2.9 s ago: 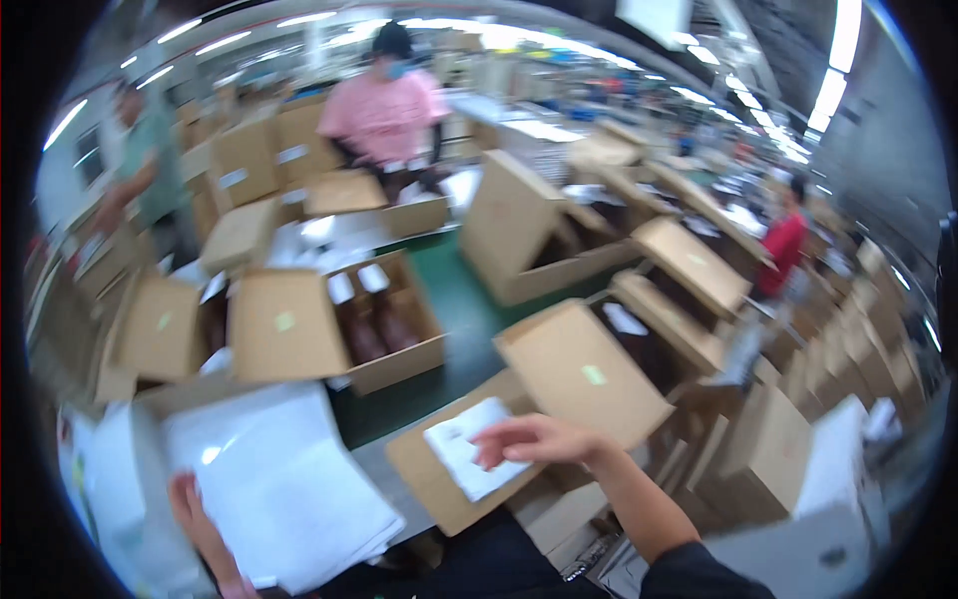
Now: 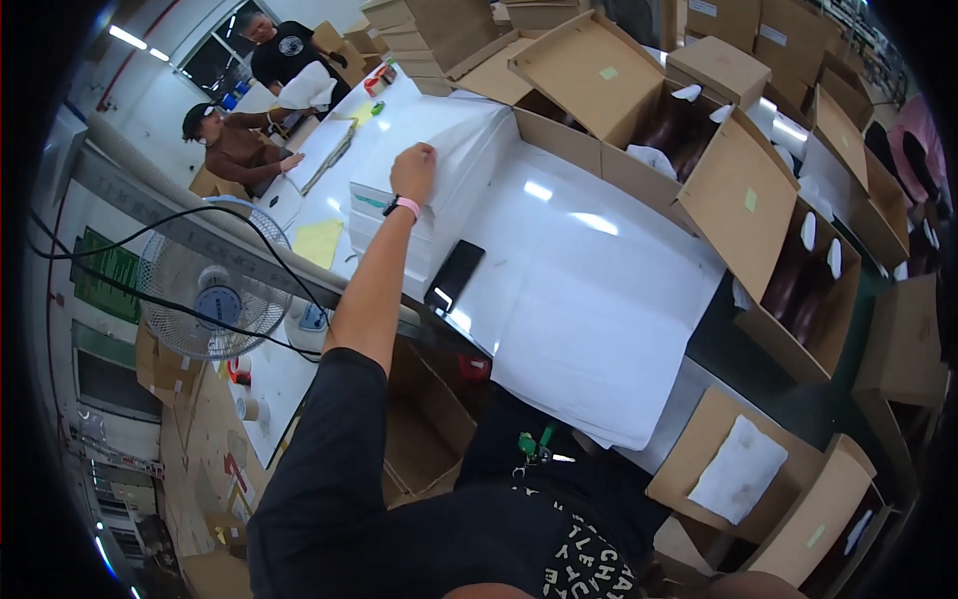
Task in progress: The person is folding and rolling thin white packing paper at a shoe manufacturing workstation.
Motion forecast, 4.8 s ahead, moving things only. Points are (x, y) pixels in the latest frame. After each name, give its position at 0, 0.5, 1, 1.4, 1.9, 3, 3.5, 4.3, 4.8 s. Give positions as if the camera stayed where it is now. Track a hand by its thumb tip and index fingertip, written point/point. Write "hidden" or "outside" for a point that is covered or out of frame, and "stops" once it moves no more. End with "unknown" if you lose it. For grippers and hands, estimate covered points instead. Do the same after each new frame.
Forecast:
white packing paper: (437, 142) (433, 146) (435, 145) (435, 154) (538, 228) (594, 466) (547, 446) (614, 413) (621, 374)
left hand: (427, 152)/(429, 155) (437, 166)/(439, 161) (426, 149)/(422, 147) (439, 169)/(432, 170) (548, 294)/(540, 284) (605, 445)/(600, 427) (570, 411)/(565, 378) (577, 400)/(576, 376) (567, 383)/(585, 367)

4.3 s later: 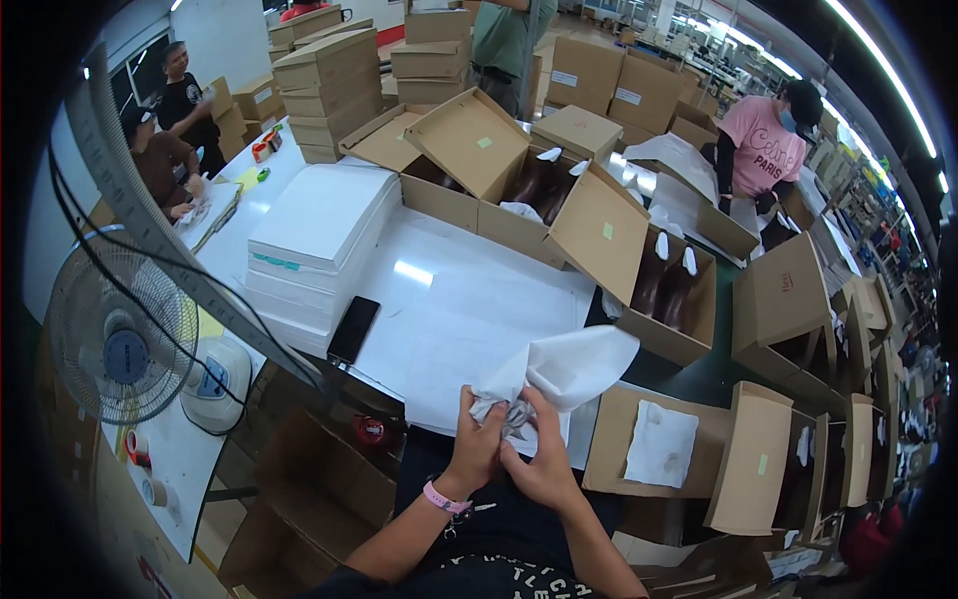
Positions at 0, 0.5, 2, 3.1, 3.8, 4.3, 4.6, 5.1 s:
white packing paper: (546, 382) (543, 362) (517, 372) (492, 358) (490, 344) (498, 330) (487, 329) (494, 323)
left hand: (500, 404)/(492, 386) (486, 394)/(498, 380) (479, 408)/(483, 387) (455, 413)/(453, 394) (467, 407)/(471, 389) (476, 374)/(477, 352) (482, 375)/(486, 351) (474, 351)/(482, 336)
right hand: (507, 439)/(522, 391) (506, 419)/(518, 379) (492, 428)/(494, 380) (487, 418)/(474, 377) (487, 418)/(486, 377) (491, 376)/(495, 366) (490, 363)/(495, 361) (488, 362)/(491, 341)

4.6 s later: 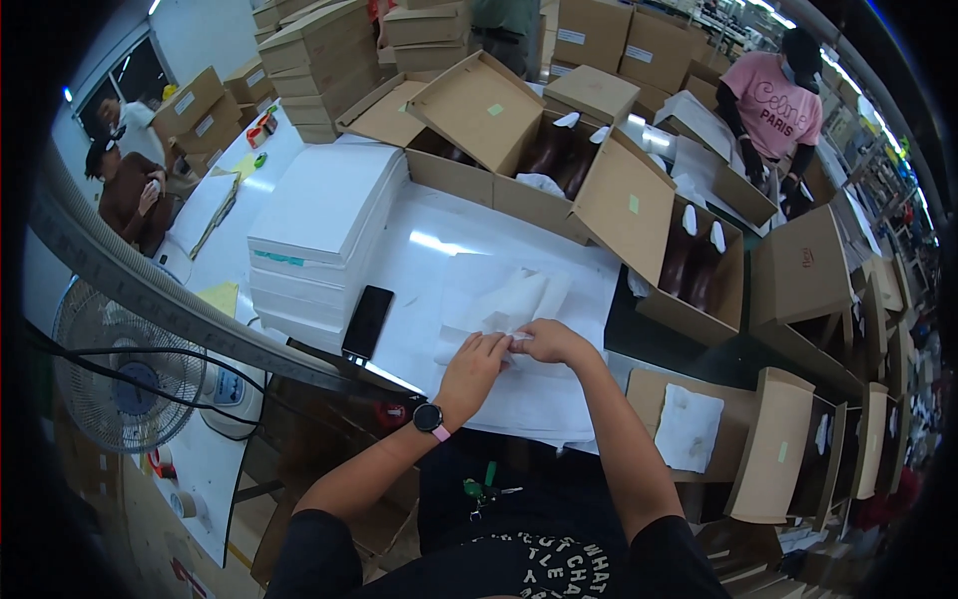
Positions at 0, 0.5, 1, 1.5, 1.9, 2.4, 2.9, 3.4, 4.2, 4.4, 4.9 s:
white packing paper: (509, 314) (516, 308) (515, 303) (515, 294) (521, 288) (522, 267) (523, 332) (527, 352) (522, 410) (523, 429) (525, 472)
left hand: (505, 365)/(509, 340) (496, 339)/(504, 322) (499, 330)/(509, 314) (497, 308)/(505, 294) (506, 290)/(510, 279) (516, 276)/(510, 258) (548, 344)/(551, 324) (553, 365)/(552, 346) (519, 366)/(540, 376) (519, 384)/(543, 390) (534, 424)/(553, 430)
right hand: (513, 349)/(518, 346) (511, 350)/(513, 327) (516, 323)/(518, 312) (516, 304)/(520, 296) (524, 293)/(522, 287) (524, 285)/(527, 257) (525, 371)/(533, 340) (550, 404)/(554, 388) (538, 455)/(502, 431) (535, 465)/(492, 452) (524, 511)/(484, 502)

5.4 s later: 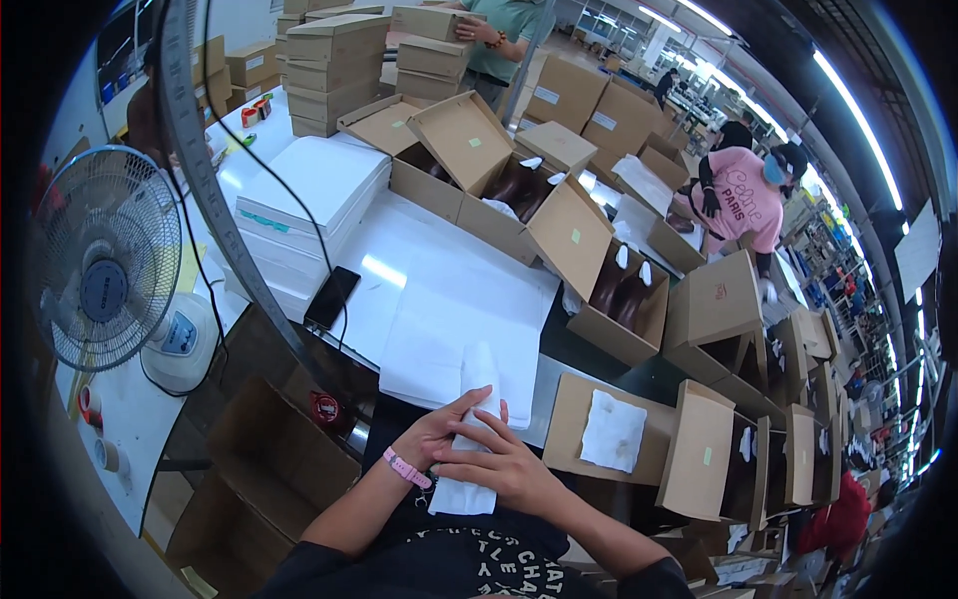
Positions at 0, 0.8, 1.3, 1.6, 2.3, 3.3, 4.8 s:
white packing paper: (472, 434) (497, 386) (504, 383) (494, 392) (490, 435) (501, 412) (498, 445)
left hand: (487, 390)/(501, 403) (485, 391)/(507, 402) (508, 437)/(506, 387) (502, 439)/(507, 401) (496, 428)/(503, 440) (503, 437)/(484, 381) (498, 447)/(505, 412)
right hand: (471, 480)/(435, 465) (477, 420)/(520, 366) (488, 411)/(525, 374) (493, 401)/(506, 373) (511, 422)/(496, 394) (501, 431)/(517, 406) (501, 456)/(507, 421)

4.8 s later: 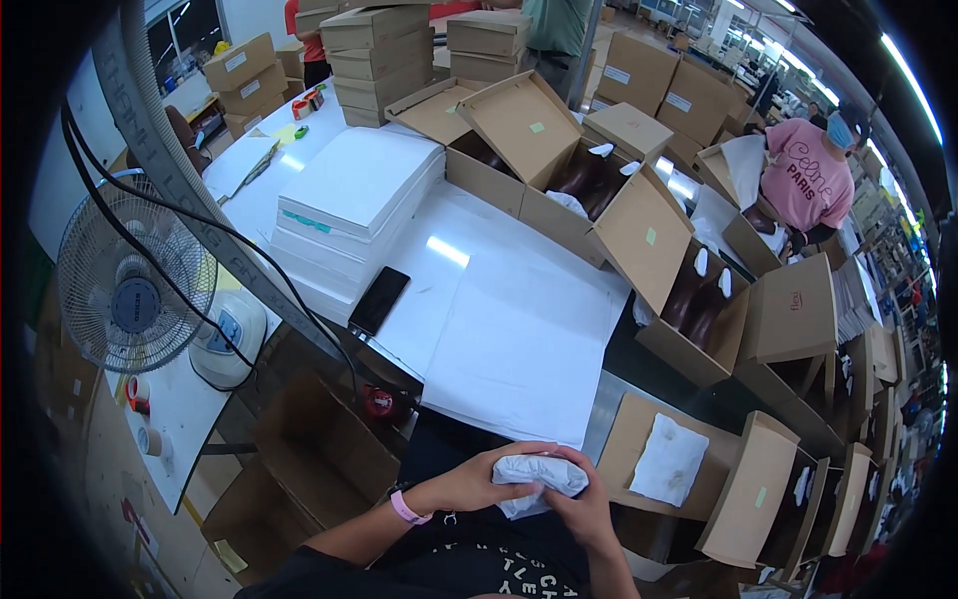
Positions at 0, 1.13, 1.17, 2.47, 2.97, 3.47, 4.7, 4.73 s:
white packing paper: (537, 479) (537, 478) (536, 480) (538, 515) (530, 522) (532, 506) (538, 447) (539, 448)
left hand: (535, 486)/(550, 445) (536, 487)/(553, 439) (536, 489)/(553, 441) (541, 512)/(562, 465) (535, 545)/(561, 480) (552, 541)/(565, 473) (530, 444)/(535, 422) (531, 444)/(536, 422)
right hand: (540, 490)/(552, 453) (529, 493)/(549, 446) (526, 497)/(547, 447) (571, 478)/(529, 474) (571, 486)/(528, 489) (568, 478)/(539, 484) (530, 470)/(552, 436) (532, 470)/(554, 436)

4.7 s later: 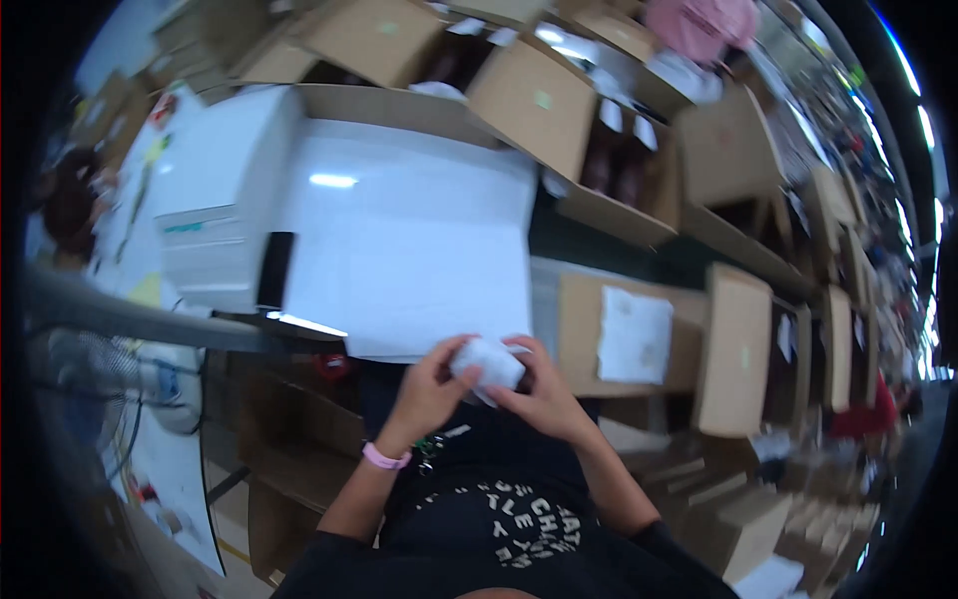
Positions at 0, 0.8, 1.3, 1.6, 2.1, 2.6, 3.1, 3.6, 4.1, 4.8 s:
white packing paper: (488, 367) (660, 202) stops
left hand: (476, 366)/(476, 339) (412, 292)/(415, 270) (287, 99)/(286, 86) (224, 84)/(229, 85) (220, 173)/(212, 160) (219, 168)/(215, 170) (186, 177)/(192, 166) (242, 171)/(235, 170) (188, 156)/(185, 153) (242, 172)/(231, 171)
right hand: (489, 394)/(501, 348) (576, 262)/(579, 248) (550, 276)/(556, 259) (548, 276)/(554, 261) (542, 275)/(549, 260) (544, 277)/(551, 261) stops

